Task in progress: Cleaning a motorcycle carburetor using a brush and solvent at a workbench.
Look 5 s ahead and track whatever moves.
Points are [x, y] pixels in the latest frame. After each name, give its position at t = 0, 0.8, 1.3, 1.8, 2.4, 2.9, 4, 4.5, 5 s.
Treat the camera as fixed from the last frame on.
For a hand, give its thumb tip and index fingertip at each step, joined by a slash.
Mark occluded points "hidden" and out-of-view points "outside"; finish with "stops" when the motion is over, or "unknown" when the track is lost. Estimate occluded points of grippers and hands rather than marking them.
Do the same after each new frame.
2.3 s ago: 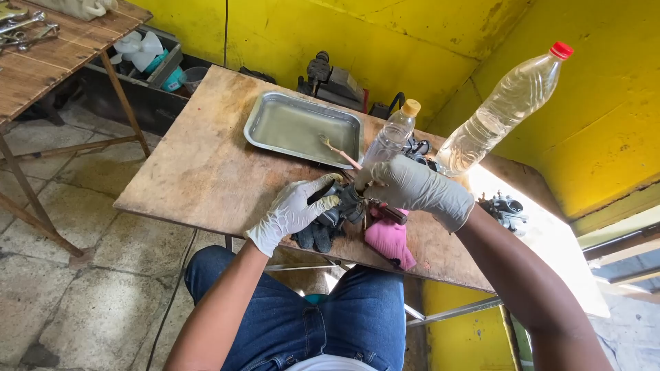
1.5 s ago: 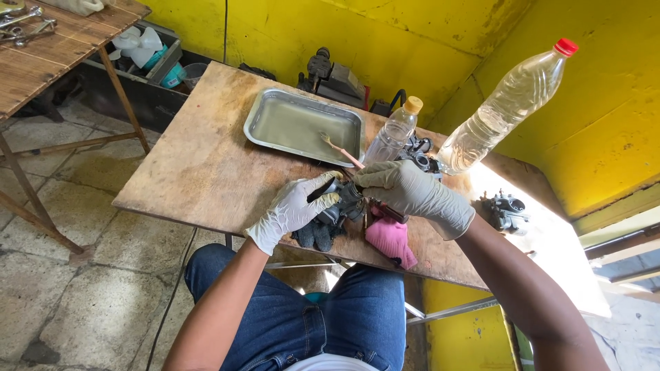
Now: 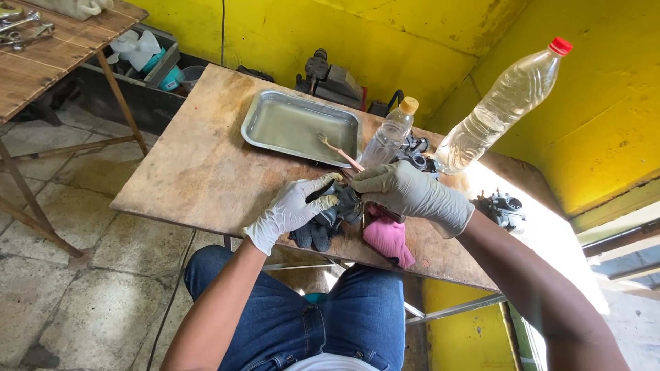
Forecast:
left hand: [338, 196]/[338, 173] [342, 199]/[341, 174] [340, 205]/[341, 182] [344, 202]/[345, 179] [342, 203]/[345, 182] [355, 224]/[349, 187] [347, 217]/[346, 184] [336, 172]/[346, 181] [339, 176]/[344, 180]
right hand: [357, 199]/[350, 188] [359, 203]/[352, 192] [363, 217]/[361, 203] [364, 207]/[362, 199] [359, 211]/[361, 203] [352, 216]/[363, 208] [346, 220]/[343, 203] [349, 213]/[346, 212] [347, 216]/[345, 215]

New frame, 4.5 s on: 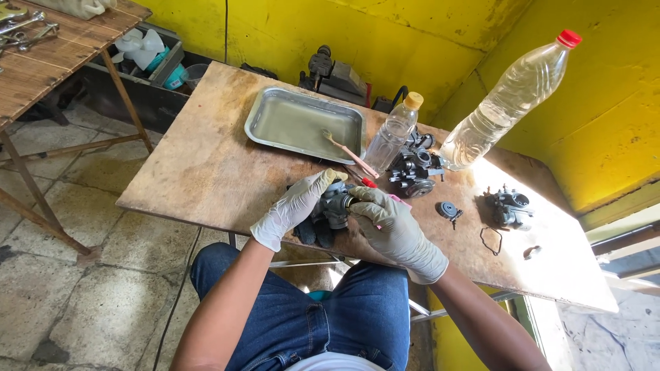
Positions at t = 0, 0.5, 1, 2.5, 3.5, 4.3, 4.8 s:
left hand: [340, 168]/[350, 177] [343, 171]/[348, 176] [345, 174]/[345, 175] [342, 174]/[337, 191] stops

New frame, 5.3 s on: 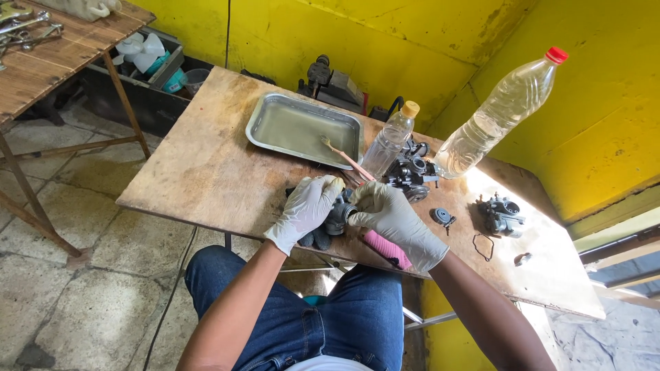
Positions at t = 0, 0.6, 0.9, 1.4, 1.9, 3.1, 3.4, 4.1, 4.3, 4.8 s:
round dark carburetor cap: [441, 216] [441, 216] [441, 216] [441, 216] [441, 216] [441, 216] [438, 213] [391, 226] [358, 226] [350, 222]
left hand: [343, 181]/[339, 195] [343, 183]/[339, 195] [342, 181]/[337, 196] [358, 211]/[348, 189] [356, 220]/[348, 193] [347, 243]/[353, 203] [345, 235]/[351, 200] [349, 231]/[350, 199] [352, 230]/[351, 196] [350, 224]/[352, 191]
right hand: [344, 221]/[349, 203] [343, 205]/[351, 202] [342, 213]/[346, 205] [337, 211]/[343, 204] [336, 217]/[341, 210] [374, 218]/[367, 207] [430, 221]/[436, 202] [384, 236]/[388, 212] [353, 239]/[362, 212] [344, 232]/[355, 208]

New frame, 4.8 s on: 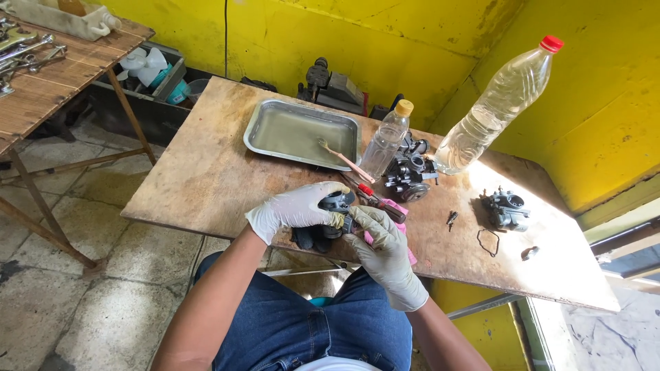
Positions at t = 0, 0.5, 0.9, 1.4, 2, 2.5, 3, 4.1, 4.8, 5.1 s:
round dark carburetor cap: [349, 223] [346, 222] [349, 220] [351, 217] [357, 218] [358, 213] hidden [365, 210] stops
left hand: [349, 225]/[351, 192] [342, 203]/[346, 186] [347, 199]/[346, 186] [336, 193]/[346, 191] [350, 195]/[348, 192] [349, 193]/[346, 190] [366, 228]/[343, 190] [367, 225]/[345, 194] [363, 220]/[342, 191] [367, 224]/[343, 190]
right hand: [344, 233]/[353, 209] [343, 233]/[344, 210] [345, 232]/[341, 210] [350, 232]/[349, 207] [353, 226]/[356, 202] [351, 218]/[359, 195] [347, 203]/[348, 202] [363, 208]/[359, 195] [358, 214]/[375, 223] [362, 192]/[379, 229]

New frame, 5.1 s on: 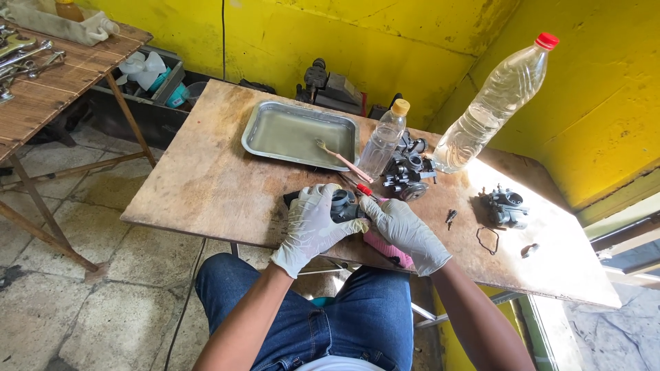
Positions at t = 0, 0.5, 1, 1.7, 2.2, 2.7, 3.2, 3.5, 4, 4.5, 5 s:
left hand: [365, 225]/[341, 192] [370, 224]/[343, 197] [369, 237]/[342, 194] [368, 227]/[341, 193] [363, 209]/[341, 194] [367, 240]/[340, 191] [368, 227]/[342, 194] [369, 227]/[341, 196] [369, 230]/[342, 197] [369, 227]/[341, 196] [371, 234]/[341, 197]
right hand: [360, 193]/[377, 230] [377, 229]/[373, 198] [355, 219]/[362, 208] [363, 194]/[373, 231] [362, 211]/[359, 196] [356, 201]/[368, 233] [368, 199]/[369, 190] [370, 227]/[359, 191] [349, 206]/[360, 220] [378, 212]/[376, 216] [368, 208]/[371, 214]

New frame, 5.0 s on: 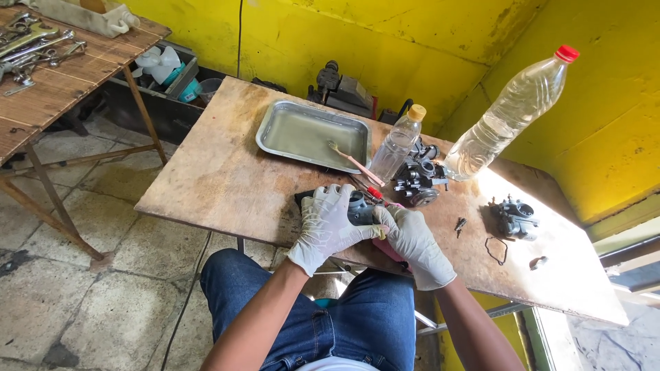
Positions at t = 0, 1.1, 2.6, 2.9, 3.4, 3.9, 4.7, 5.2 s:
left hand: [382, 236]/[352, 198] [380, 238]/[354, 197] [381, 222]/[354, 199] [380, 221]/[353, 196] [376, 217]/[354, 195] [378, 216]/[355, 195] [370, 215]/[353, 196] [373, 213]/[353, 198]
right hand: [378, 211]/[381, 217] [379, 198]/[385, 230] [372, 230]/[369, 196] [368, 222]/[370, 196] [365, 217]/[377, 221] [368, 229]/[374, 202] [370, 238]/[379, 200] [359, 230]/[368, 203]

